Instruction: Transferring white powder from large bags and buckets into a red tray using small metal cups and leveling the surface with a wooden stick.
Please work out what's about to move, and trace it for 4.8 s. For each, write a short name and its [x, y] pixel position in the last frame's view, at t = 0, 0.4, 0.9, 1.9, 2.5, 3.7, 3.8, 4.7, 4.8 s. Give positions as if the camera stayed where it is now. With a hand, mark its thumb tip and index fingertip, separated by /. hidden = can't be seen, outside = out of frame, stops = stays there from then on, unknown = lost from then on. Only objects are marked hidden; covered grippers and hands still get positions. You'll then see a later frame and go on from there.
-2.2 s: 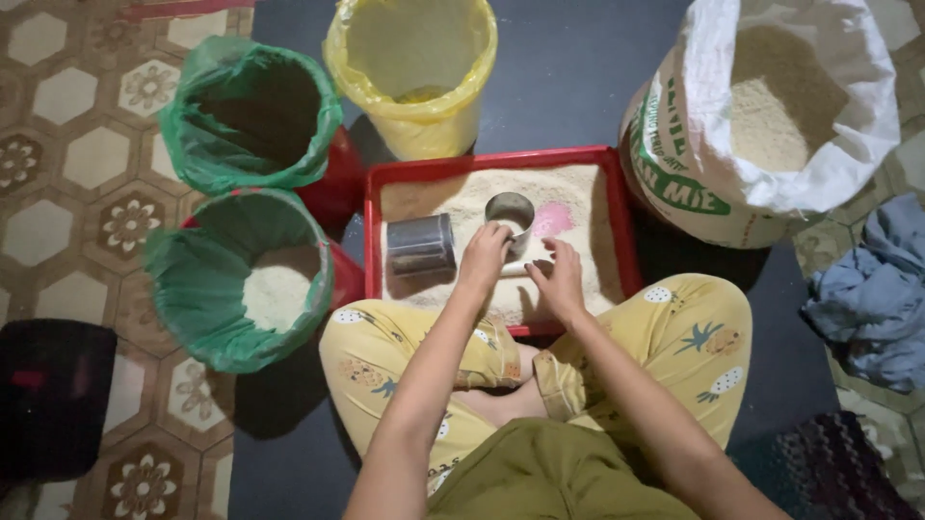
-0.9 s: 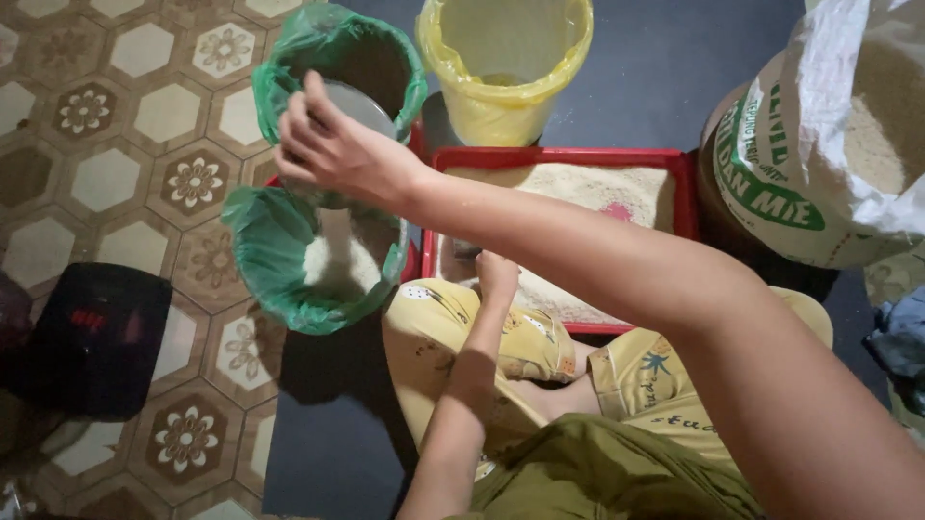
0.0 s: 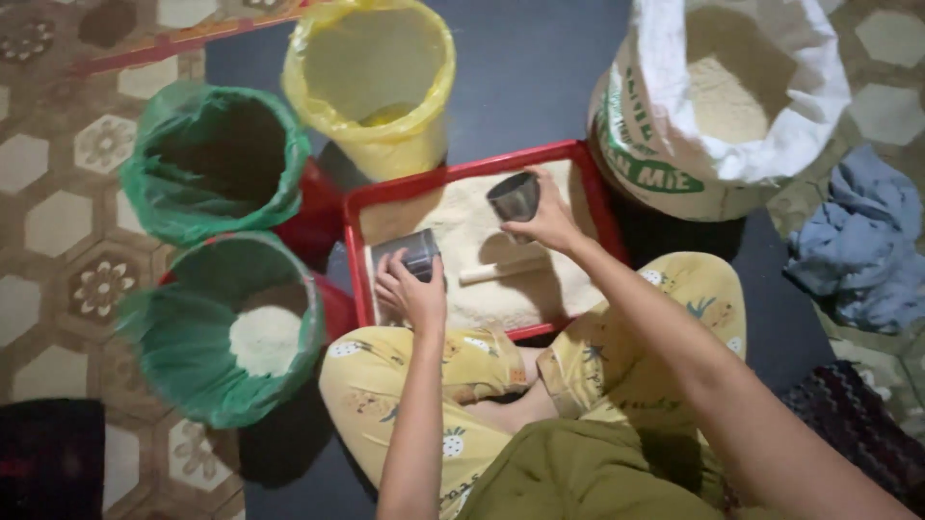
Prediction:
large metal cup: [406, 257] [400, 250] [402, 247] [432, 237] [411, 241] [390, 260] [389, 259] [390, 269] [390, 269]
small metal cup: [516, 204] [542, 198] [501, 211] [537, 185] [468, 239] [461, 242] [461, 242] [461, 242] [478, 238]
pale leveling stick: [503, 269] [503, 269] [503, 269] [503, 269] [503, 269] [459, 212] [459, 214] [497, 278] [491, 280]
left hand: [442, 260]/[406, 250] [439, 255]/[385, 243] [442, 247]/[390, 232] [427, 234]/[400, 237] [434, 247]/[376, 234] [421, 259]/[371, 248] [424, 259]/[374, 249] [476, 264]/[480, 258] [484, 269]/[488, 262]
right hand: [498, 227]/[522, 162] [534, 209]/[545, 206] [498, 222]/[510, 227] [526, 203]/[536, 205] [467, 265]/[468, 244] [452, 218]/[447, 212] [452, 225]/[448, 214] [492, 293]/[500, 252] [490, 291]/[508, 235]

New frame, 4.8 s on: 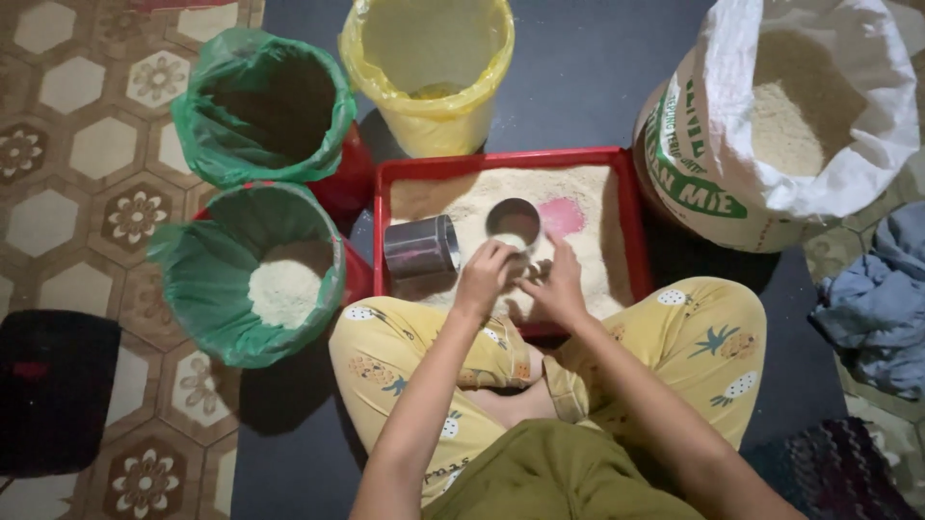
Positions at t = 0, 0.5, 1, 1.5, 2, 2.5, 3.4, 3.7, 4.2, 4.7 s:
large metal cup: [421, 247] [421, 247] [422, 245] [425, 251] [415, 240] [430, 234] [444, 231] [433, 233] [461, 183] [461, 156]
small metal cup: [513, 228] [507, 227] [288, 166] [242, 192] [468, 192] [578, 191] [566, 204] [504, 230] stops
left hand: [514, 261]/[519, 255] [476, 245]/[478, 240] [434, 246]/[409, 234] [433, 245]/[405, 236] [455, 250]/[402, 231] [468, 248]/[424, 217] [440, 227]/[406, 227] [441, 236]/[393, 235] [493, 221]/[460, 166] [496, 197]/[461, 139]
right hand: [516, 283]/[544, 230] [516, 265]/[519, 195] [323, 139]/[224, 134] [291, 171]/[154, 195] [467, 208]/[484, 193] [572, 200]/[589, 199] [556, 222]/[564, 227] [506, 258]/[506, 253] [511, 284]/[508, 267] [512, 281]/[509, 270]

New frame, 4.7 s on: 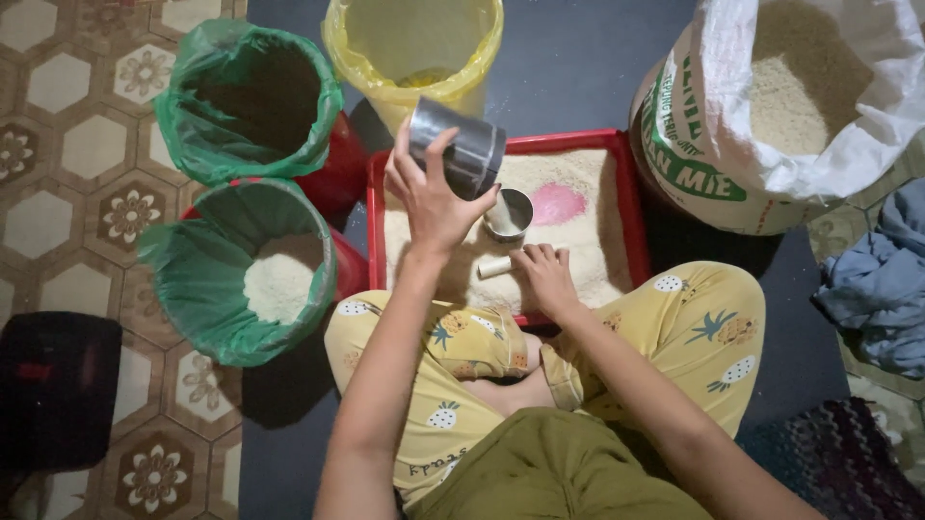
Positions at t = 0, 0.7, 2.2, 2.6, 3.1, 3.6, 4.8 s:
large metal cup: [455, 147] [420, 233] [398, 250] [398, 250] [398, 250] [398, 250] [435, 218]
small metal cup: [507, 215] [507, 215] [517, 213] [383, 164] [262, 163] [365, 190] [532, 217]
pale leveling stick: [520, 263] [506, 188] hidden [500, 267] stops
left hand: [495, 188]/[455, 129] [461, 236]/[415, 220] [506, 245]/[512, 237] [465, 255]/[480, 267] [460, 260]/[469, 256] [464, 257]/[465, 251] [480, 228]/[413, 200]
right hand: [514, 272]/[512, 261] [505, 193]/[499, 183] [512, 254]/[532, 169] [421, 196]/[350, 126] [290, 154]/[177, 184] [375, 238]/[331, 144] [550, 215]/[552, 225]

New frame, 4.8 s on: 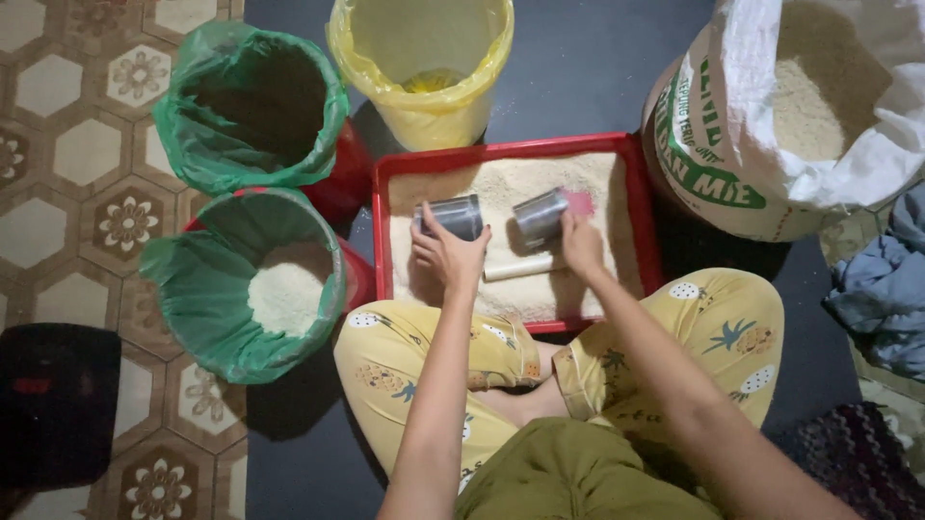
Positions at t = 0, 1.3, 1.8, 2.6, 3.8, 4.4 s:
large metal cup: [449, 220] [447, 192] [487, 142] [434, 229] stops
small metal cup: [542, 217] [516, 213] [516, 213] [516, 213] [532, 213] [446, 191]
pale leveling stick: [525, 267] [514, 258] [512, 257] [533, 188] [532, 260] [532, 260]
left hand: [491, 229]/[422, 200] [490, 216]/[416, 174] [515, 188]/[471, 120] [469, 236]/[410, 214] [538, 238]/[533, 235] [441, 244]/[438, 231]
right hand: [560, 214]/[561, 224] [515, 268]/[522, 244] [512, 263]/[512, 250] [537, 195]/[537, 187] [540, 252]/[567, 203] [476, 237]/[443, 147]

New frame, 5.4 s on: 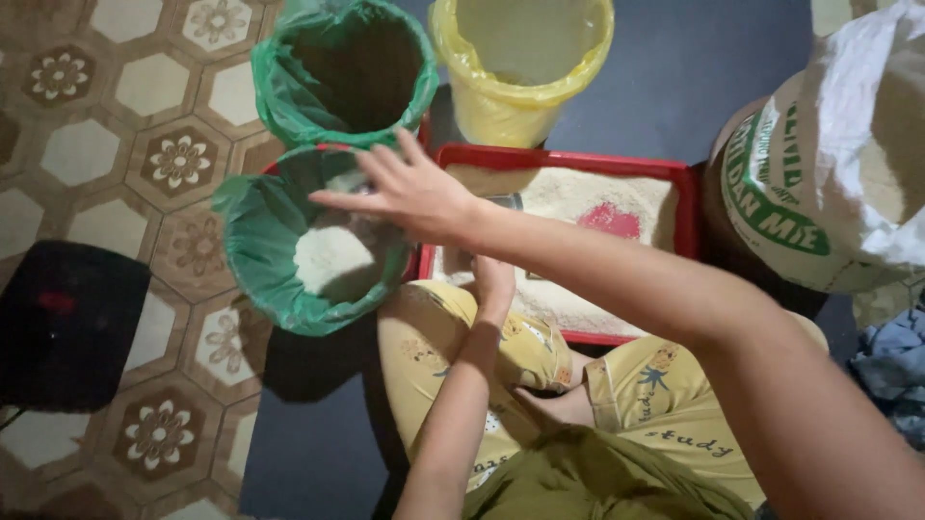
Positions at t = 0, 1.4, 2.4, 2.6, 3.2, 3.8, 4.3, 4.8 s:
large metal cup: [502, 207] [541, 214] [532, 196] [563, 171] [531, 174] [491, 222] stops
small metal cup: [369, 202] [587, 224] [563, 222] [563, 222] [563, 222] [563, 222] [563, 222] [603, 226]
pale leveling stick: [580, 272] [580, 272] [557, 269] [557, 268] [572, 262] [566, 199] [587, 271] hidden
left hand: [506, 245]/[502, 244] [568, 234]/[524, 194] [551, 231]/[502, 179] [572, 217]/[549, 155] [550, 202]/[504, 157] [520, 235]/[477, 208] [562, 250]/[564, 239] [604, 265]/[608, 255]
right hand: [407, 214]/[321, 189] [598, 229]/[598, 248] [559, 267]/[572, 245] [555, 275]/[560, 265] [577, 269]/[573, 254] [564, 206]/[563, 195] [581, 270]/[592, 252] [598, 277]/[619, 198]

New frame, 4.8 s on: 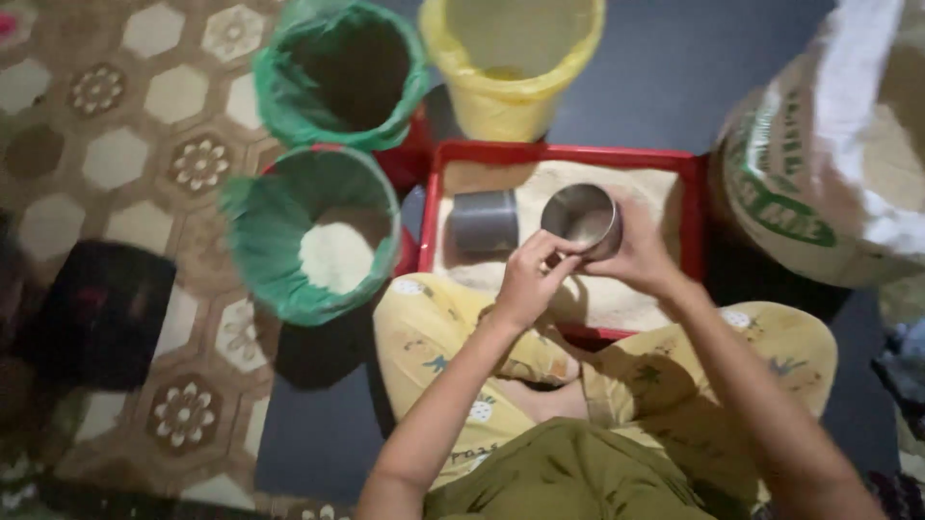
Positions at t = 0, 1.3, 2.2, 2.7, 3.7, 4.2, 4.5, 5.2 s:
large metal cup: [483, 222] [483, 222] [483, 222] [483, 222] [483, 222] [479, 223] [488, 216] [507, 208]
small metal cup: [581, 222] [609, 242] [568, 268] [554, 258] [622, 230] [633, 222] [621, 225] [589, 205]
pale leveling stick: hidden [572, 273] [519, 218] [489, 218] [537, 259] [547, 287] stops
left hand: [580, 261]/[582, 251] [538, 276]/[545, 261] [519, 249]/[506, 240] [507, 247]/[482, 239] [530, 278]/[518, 266] [524, 244]/[485, 212] [525, 234]/[467, 200] [522, 222]/[459, 206]
right hand: [577, 274]/[595, 193] [594, 280]/[625, 209] [572, 282]/[571, 250] [549, 272]/[555, 255] [622, 229]/[633, 245] [651, 225]/[648, 238] [637, 227]/[632, 236] [590, 221]/[591, 228]

